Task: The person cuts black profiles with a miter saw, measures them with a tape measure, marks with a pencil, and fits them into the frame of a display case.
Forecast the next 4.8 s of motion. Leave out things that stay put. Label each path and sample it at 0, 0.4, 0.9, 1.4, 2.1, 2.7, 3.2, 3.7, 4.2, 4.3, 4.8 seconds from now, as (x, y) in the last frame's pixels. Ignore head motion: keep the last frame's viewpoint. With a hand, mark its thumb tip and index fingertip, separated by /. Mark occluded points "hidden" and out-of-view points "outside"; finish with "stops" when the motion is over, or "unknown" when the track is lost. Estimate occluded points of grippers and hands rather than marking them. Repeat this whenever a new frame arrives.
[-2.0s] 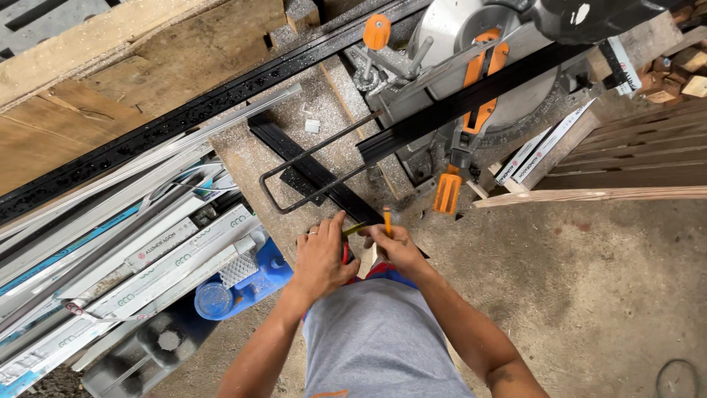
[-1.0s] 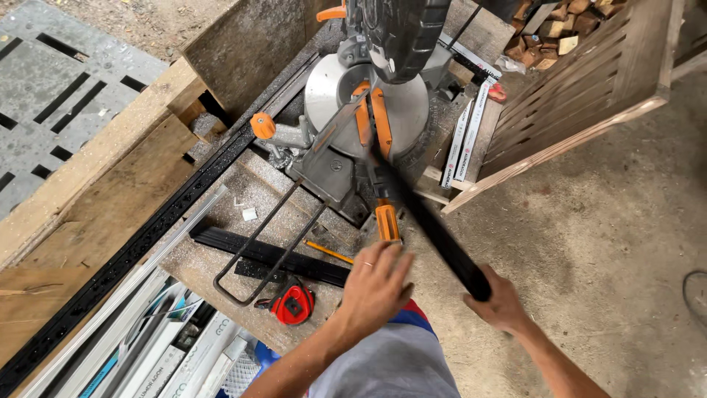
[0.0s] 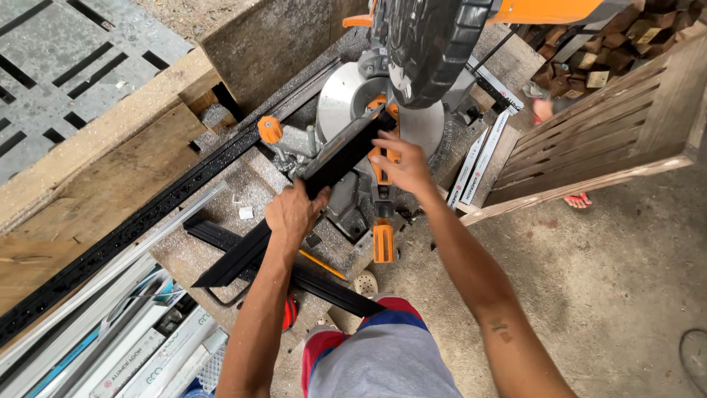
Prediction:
orange and black miter saw: (436, 44) (439, 27) (459, 73) (446, 88) (442, 96) (437, 97) (435, 99) stops
left hand: (329, 189)/(296, 190) (329, 188)/(299, 194) (334, 190)/(304, 197) (335, 188)/(310, 201) (335, 189)/(310, 202) (337, 189)/(311, 202) stops
right hand: (379, 158)/(381, 143) (596, 8)/(598, 4) (586, 71)/(589, 51) (526, 148)/(532, 126) (522, 152)/(527, 142) (519, 157)/(521, 143) (514, 159)/(517, 145) (512, 161)/(515, 146) (523, 168)/(523, 148) (523, 168)/(523, 148) (516, 172)/(517, 151)

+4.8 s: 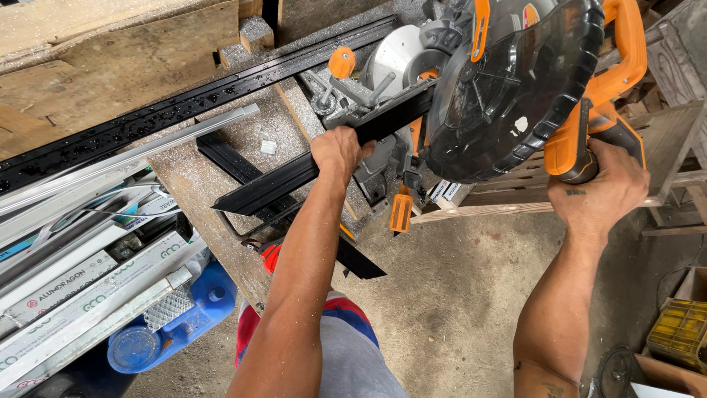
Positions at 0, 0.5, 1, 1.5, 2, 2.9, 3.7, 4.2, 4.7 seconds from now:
orange pencil: (346, 230) (346, 230) (346, 230) (346, 230) (346, 230) (346, 230) (346, 230) (323, 213) (409, 267)
black mitered profile: (329, 153) (327, 153) (328, 152) (328, 151) (327, 151) (324, 152) (228, 236) (241, 250) (279, 259)
orange and black miter saw: (517, 91) (514, 93) (512, 93) (514, 96) (511, 100) (499, 111) (526, 93) stops
left hand: (377, 146)/(346, 149) (377, 146)/(346, 150) (377, 147)/(346, 149) (376, 146)/(344, 149) (376, 144)/(344, 148) (375, 144)/(344, 148) (224, 285)/(194, 255) (227, 292)/(213, 256) (283, 282)/(279, 246)
right hand: (572, 173)/(582, 155) (568, 177)/(579, 155) (565, 176)/(576, 157) (563, 173)/(574, 156) (559, 173)/(569, 158) (541, 181)/(553, 168) (501, 168)/(498, 152) (336, 224)/(337, 210) (386, 262)/(389, 260)

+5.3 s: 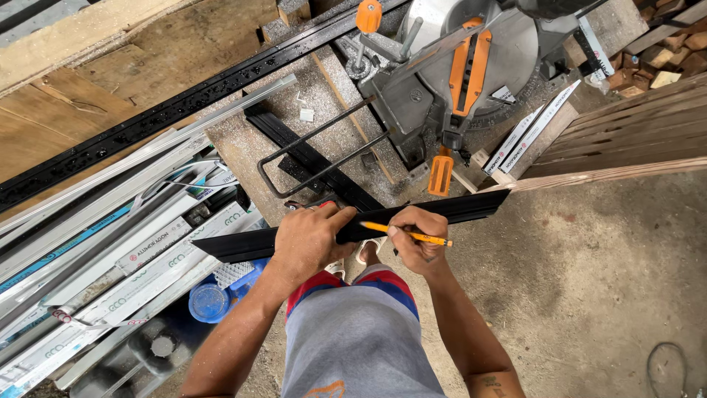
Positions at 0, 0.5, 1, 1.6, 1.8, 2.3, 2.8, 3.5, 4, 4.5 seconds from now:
orange pencil: (407, 233) (440, 231) (446, 263) outside outside outside outside outside outside outside
black mitered profile: (353, 227) (283, 208) (314, 224) (516, 351) outside outside outside outside outside outside
black mitered profile: (331, 177) (331, 177) (394, 227) (578, 363) outside outside outside outside outside outside
left hand: (355, 250)/(352, 210) (284, 232)/(272, 198) (304, 246)/(299, 214) (503, 369)/(531, 364) outside (589, 373)/(588, 357) outside outside outside outside
right hand: (393, 226)/(394, 227) (420, 230)/(416, 221) (429, 281)/(437, 253) outside outside outside outside outside outside outside

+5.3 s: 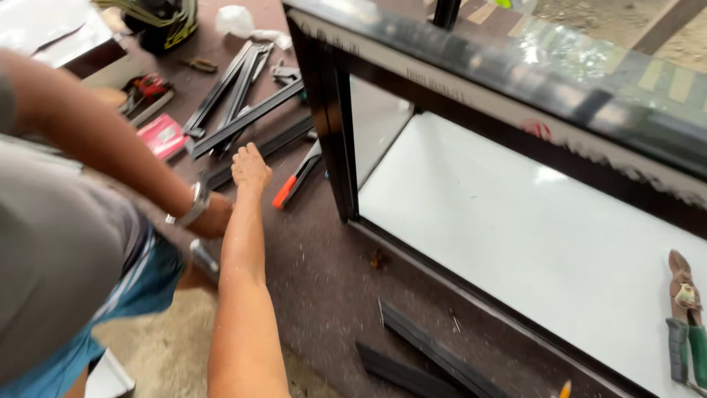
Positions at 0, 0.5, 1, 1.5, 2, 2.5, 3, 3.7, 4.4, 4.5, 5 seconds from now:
orange pencil: (564, 390) (560, 396) outside outside outside outside stops
black mitered profile: (403, 376) (416, 381) (429, 387) (443, 394) outside stops
black mitered profile: (447, 356) (436, 350) (426, 345) (474, 376) (488, 388) (488, 388) (496, 392) outside outside outside (432, 393)
black profile with corner brackets: (268, 147) (268, 147) (266, 139) (219, 147) outside outside outside outside outside outside outside
black profile with corner brackets: (249, 117) (245, 122) (271, 131) (211, 146) outside outside outside outside outside stops
left hand: (267, 168)/(251, 145) (275, 159)/(248, 110) (283, 151)/(265, 128) (254, 159)/(225, 154) outside outside outside outside outside outside outside/(533, 389)

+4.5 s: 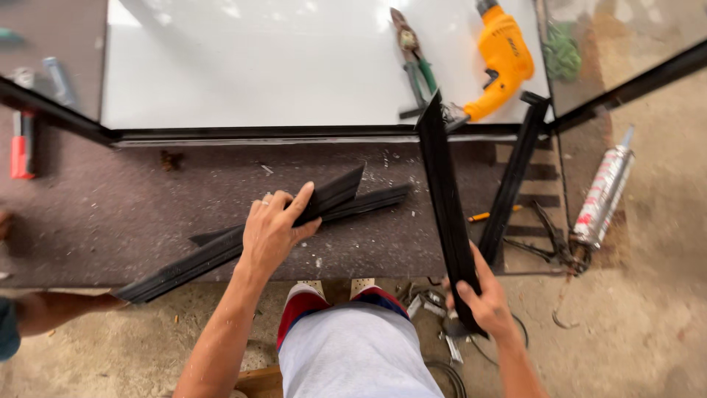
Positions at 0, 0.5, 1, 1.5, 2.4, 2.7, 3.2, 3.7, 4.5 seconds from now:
black mitered profile: (243, 240) (226, 229) (230, 234) (287, 264) (353, 186) (286, 165) (251, 219) (323, 193) (306, 172)
black profile with corner brackets: (449, 216) (417, 255) (407, 253) (444, 309) (481, 271) (450, 236) (385, 183) (511, 55) (169, 86)
left hand: (318, 223)/(310, 186) (303, 208)/(294, 172) (308, 204)/(297, 168) (371, 249)/(373, 213) (375, 283)/(373, 262) (309, 258)/(298, 239) (272, 227)/(245, 184) (300, 197)/(266, 142) (145, 155)/(134, 132)
right hand: (460, 283)/(468, 243) (441, 315)/(445, 272) (431, 317)/(432, 266) (414, 249)/(431, 214) (475, 174)/(477, 182) (417, 127)/(422, 138) (313, 139)/(347, 125) (310, 122)/(341, 58) (176, 194)/(159, 179)

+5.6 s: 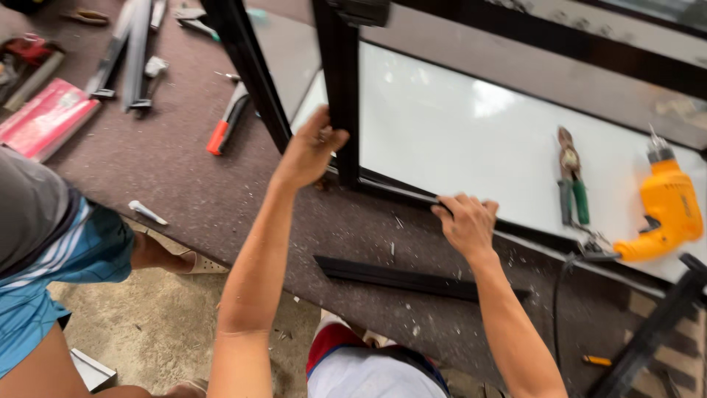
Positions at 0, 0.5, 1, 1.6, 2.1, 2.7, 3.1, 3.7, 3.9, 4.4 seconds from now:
black mitered profile: (470, 218) (457, 227) (461, 212) (467, 212) (470, 202) (453, 196) (444, 192) (458, 195) stops
black profile with corner brackets: (341, 88) (376, 112) (393, 117) (393, 123) (395, 119) (451, 81) (470, 87) (479, 105) stops
left hand: (347, 131)/(346, 106) (367, 146)/(369, 133) (386, 132)/(388, 116) (392, 131)/(396, 113) (393, 128)/(397, 110) (398, 127)/(401, 107) (397, 127)/(405, 110) (368, 184)/(367, 163) (370, 186)/(364, 174) (372, 181)/(363, 173)
right hand: (434, 206)/(441, 201) (440, 227)/(448, 222) (448, 213)/(456, 209) (453, 207)/(460, 204) (456, 200)/(464, 198) (459, 195)/(466, 193) (446, 199)/(456, 189) (441, 197)/(454, 191) stops

